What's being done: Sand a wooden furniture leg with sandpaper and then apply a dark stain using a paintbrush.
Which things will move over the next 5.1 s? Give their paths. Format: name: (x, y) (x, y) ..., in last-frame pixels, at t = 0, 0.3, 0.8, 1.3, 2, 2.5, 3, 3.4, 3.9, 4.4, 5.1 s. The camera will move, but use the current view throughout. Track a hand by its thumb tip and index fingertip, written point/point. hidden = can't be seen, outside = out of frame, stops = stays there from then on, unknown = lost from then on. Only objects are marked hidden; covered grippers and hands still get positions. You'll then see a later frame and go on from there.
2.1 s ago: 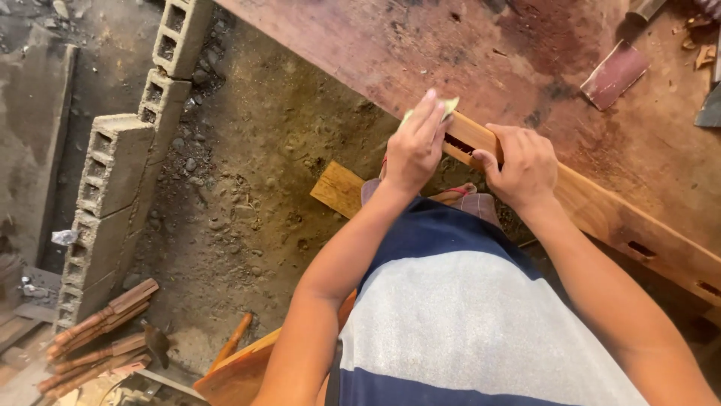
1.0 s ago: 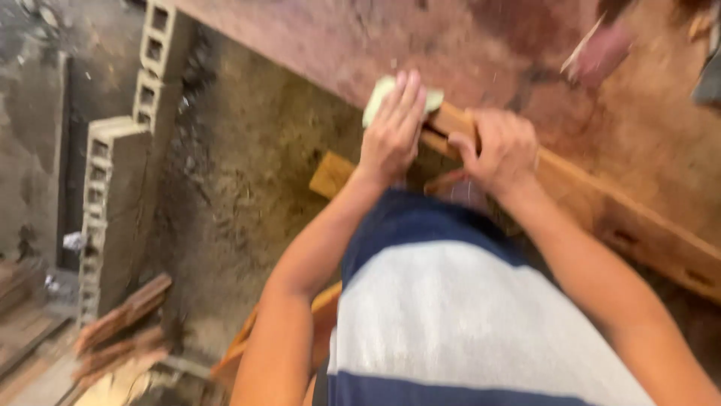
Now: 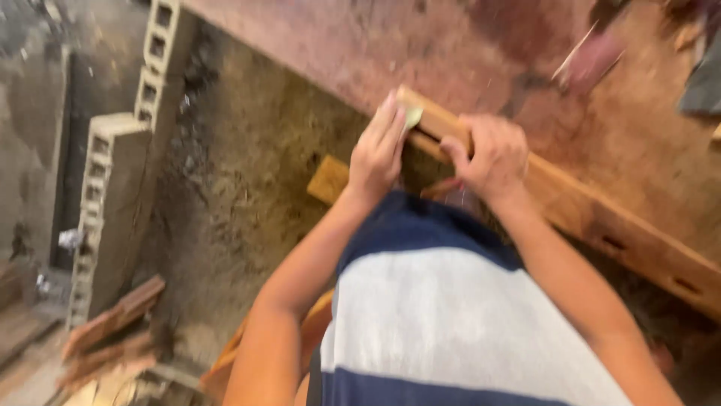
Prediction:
slotted wooden furniture leg: (580, 211) (575, 209) (555, 221) (531, 232) (526, 229) (529, 221) (549, 257) (589, 273) (637, 254) (704, 293) (676, 292)
gray sandpaper with pale green backing: (410, 116) (387, 147) (354, 151) (382, 147) (376, 152) (364, 144) (462, 222) (518, 233) (448, 179) (606, 254) (522, 326)
left hand: (402, 128)/(400, 108) (379, 160)/(380, 140) (348, 161)/(345, 148) (375, 167)/(365, 153) (382, 165)/(380, 144) (378, 168)/(375, 149) (435, 214)/(423, 177) (408, 220)/(402, 164) (444, 226)/(439, 166) (502, 254)/(553, 215) (629, 299)/(703, 273)
right hand: (444, 142)/(463, 123) (442, 142)/(462, 123) (441, 156)/(462, 141) (429, 176)/(449, 164) (422, 169)/(441, 154) (422, 156)/(442, 142) (472, 224)/(472, 218) (533, 234)/(524, 229) (443, 208)/(438, 184) (593, 278)/(585, 258) (518, 327)/(505, 328)

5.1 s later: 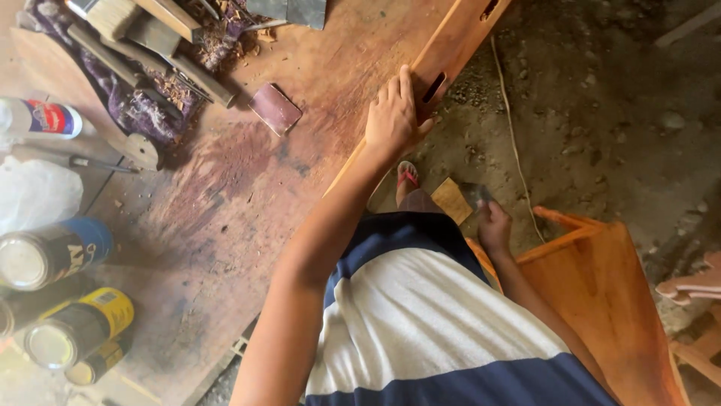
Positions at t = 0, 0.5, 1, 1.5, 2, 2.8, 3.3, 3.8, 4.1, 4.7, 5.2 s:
slotted wooden furniture leg: (434, 68) (348, 146) (322, 218) (279, 198) (349, 153) (275, 172) stops
gray sandpaper with pale green backing: (479, 196) (454, 154) (279, 221) (104, 305) stops
open can of dark stain: (28, 307) (28, 307) (28, 307) (28, 307) outside (260, 249) (269, 224) (261, 230) (261, 234) (252, 242) (240, 249)
yellow-handled paintbrush: hidden hidden hidden hidden hidden (227, 257) (231, 250) (200, 274) (225, 275) (228, 275) (235, 247)
left hand: (428, 124)/(395, 66) (299, 258)/(265, 229) (246, 334)/(218, 326) (55, 364)/outside outside (264, 284)/(180, 268) (285, 264)/(199, 241) (282, 264)/(195, 244) (287, 264)/(201, 242) (284, 263)/(202, 243) (280, 266)/(198, 246)
right hand: (479, 200)/(480, 211) (470, 152)/(467, 154) (280, 207)/(272, 188) (194, 331)/(169, 316) (305, 298)/(279, 294) (224, 273)/(217, 248) (221, 239)/(229, 236) (190, 266)/(199, 262) (237, 280)/(231, 278) (246, 284)/(233, 282) (225, 237)/(241, 239)

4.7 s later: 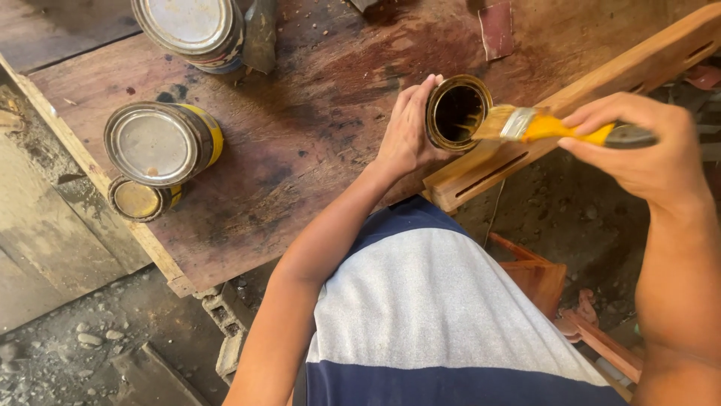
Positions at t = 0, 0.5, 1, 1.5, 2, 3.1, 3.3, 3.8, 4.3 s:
slotted wooden furniture leg: (608, 88) (608, 88) (608, 88) (608, 88) (608, 88) (600, 137) (613, 133) (619, 106) (576, 139)
open can of dark stain: (458, 114) (454, 110) (454, 109) (455, 110) (461, 102) (487, 103) stops
yellow-handled paintbrush: (552, 127) (516, 107) (540, 111) (570, 119) (613, 160) (566, 194) (575, 145) (496, 60) (557, 86)
left hand: (455, 154)/(430, 74) (450, 153)/(428, 73) (451, 150)/(428, 72) (449, 154)/(429, 74) (446, 147)/(435, 63) (440, 191)/(442, 171) (437, 192)/(436, 172) (443, 215)/(443, 172) (438, 213)/(436, 173)
right hand: (561, 148)/(570, 137) (521, 92)/(545, 107) (548, 110)/(577, 108) (566, 132)/(581, 115) (642, 160)/(643, 160) (596, 200)/(584, 198) (605, 157)/(598, 144) (501, 85)/(512, 72) (593, 84)/(607, 73)

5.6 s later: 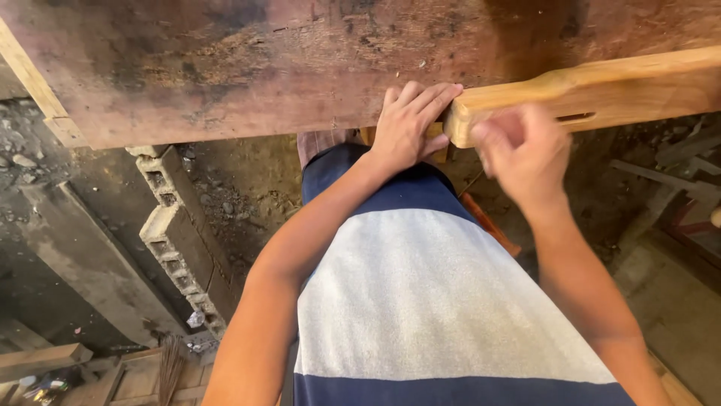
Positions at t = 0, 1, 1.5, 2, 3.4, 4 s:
slotted wooden furniture leg: (682, 81) (674, 89) (667, 79) (676, 77) (710, 77) (698, 83)
maroon sandpaper piece: (507, 126) (486, 115) (476, 135) (482, 65) outside (515, 112)
left hand: (447, 141)/(459, 82) (447, 140)/(458, 80) (445, 135)/(454, 77) (444, 136)/(451, 78) (454, 109)/(453, 91) (431, 134)/(434, 80)
right hand: (479, 114)/(499, 117) (467, 110)/(489, 121) (459, 116)/(480, 113) (462, 84)/(486, 87) outside (523, 87)/(528, 70)

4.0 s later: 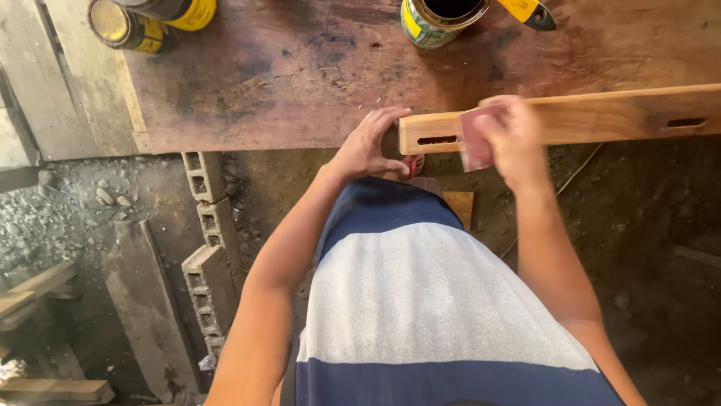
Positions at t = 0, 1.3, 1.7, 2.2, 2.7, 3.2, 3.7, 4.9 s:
slotted wooden furniture leg: (642, 115) (623, 132) (624, 119) (589, 162) stops
maroon sandpaper piece: (478, 138) (419, 142) (445, 161) (477, 184) (319, 51) (343, 34) (334, 46) (334, 46)
open can of dark stain: (442, 17) (442, 17) (442, 17) (442, 17) (442, 17) (442, 17) (442, 17) (488, 19)
yellow-handled paintbrush: (520, 8) (520, 8) (520, 8) (520, 8) (520, 8) outside (613, 249) (714, 233)
left hand: (407, 156)/(408, 111) (410, 163)/(413, 117) (409, 158)/(413, 113) (399, 106)/(397, 108) (318, 60)/(313, 63) (364, 72)/(339, 33) (452, 207)/(476, 156) (473, 78)/outside
right hand: (481, 116)/(485, 104) (399, 146)/(409, 131) (404, 164)/(413, 157) (469, 169)/(475, 158) (509, 18)/(497, 28) (708, 48)/(700, 42) (605, 256)/(614, 256) (666, 228)/(677, 235)

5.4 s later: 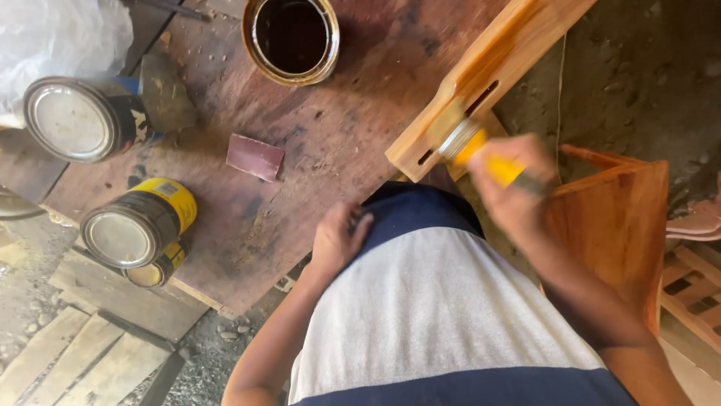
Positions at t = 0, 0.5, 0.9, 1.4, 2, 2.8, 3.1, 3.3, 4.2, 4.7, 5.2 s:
yellow-handled paintbrush: (484, 156) (427, 174) (390, 194) (403, 202) (422, 158) (423, 200) (520, 127) (468, 165) (476, 194) (437, 206) (589, 96)
left hand: (363, 217)/(353, 197) (326, 298)/(326, 286) (324, 308)/(324, 289) (319, 306)/(321, 288) (314, 301)/(316, 284) (308, 295)/(312, 276) (304, 286)/(306, 274) (302, 274)/(305, 270) (304, 288)/(307, 272) (302, 284)/(306, 269) (326, 244)/(343, 221)
right hand: (475, 158)/(488, 158) (421, 183)/(428, 174) (395, 198)/(389, 185) (404, 206)/(400, 192) (425, 150)/(433, 147) (418, 204)/(431, 198) (500, 126)/(512, 129) (478, 146)/(492, 149) (461, 198)/(475, 194) (437, 215)/(442, 206) (569, 105)/(578, 95)

